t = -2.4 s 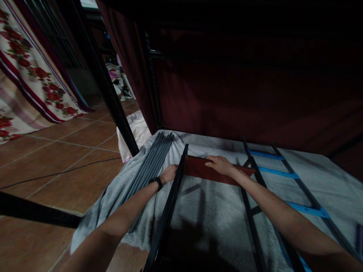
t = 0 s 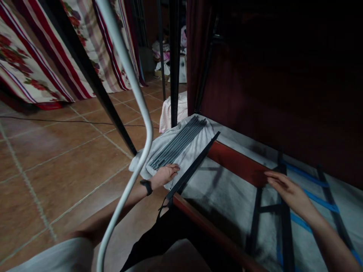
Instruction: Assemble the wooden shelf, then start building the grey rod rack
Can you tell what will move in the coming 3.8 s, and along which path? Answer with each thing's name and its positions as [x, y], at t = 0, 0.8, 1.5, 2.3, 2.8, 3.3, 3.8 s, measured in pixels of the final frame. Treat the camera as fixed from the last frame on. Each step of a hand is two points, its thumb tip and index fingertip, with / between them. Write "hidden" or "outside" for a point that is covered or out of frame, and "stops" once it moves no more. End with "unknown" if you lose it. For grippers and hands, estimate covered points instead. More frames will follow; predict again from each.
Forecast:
wooden shelf with black metal frame: [235, 163] [235, 163] [232, 157] [225, 152] [226, 153] [223, 154] [224, 156]
left hand: [176, 174]/[180, 173] [183, 137]/[182, 139] [295, 183]/[296, 178] [269, 172]/[280, 168] [273, 175]/[283, 168] [274, 175]/[282, 168] [276, 176]/[285, 170]
right hand: [269, 181]/[265, 175] [326, 213]/[310, 205] [333, 215]/[328, 208] [301, 176]/[296, 179] [304, 177]/[296, 179] unknown

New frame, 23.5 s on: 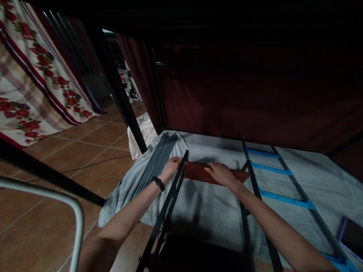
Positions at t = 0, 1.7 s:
right hand: [206, 169]/[209, 169] [254, 160]/[248, 159]

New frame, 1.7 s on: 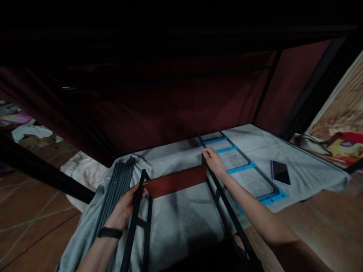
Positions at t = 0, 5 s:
wooden shelf with black metal frame: [177, 182] [168, 201]
left hand: [140, 186]/[142, 185] outside

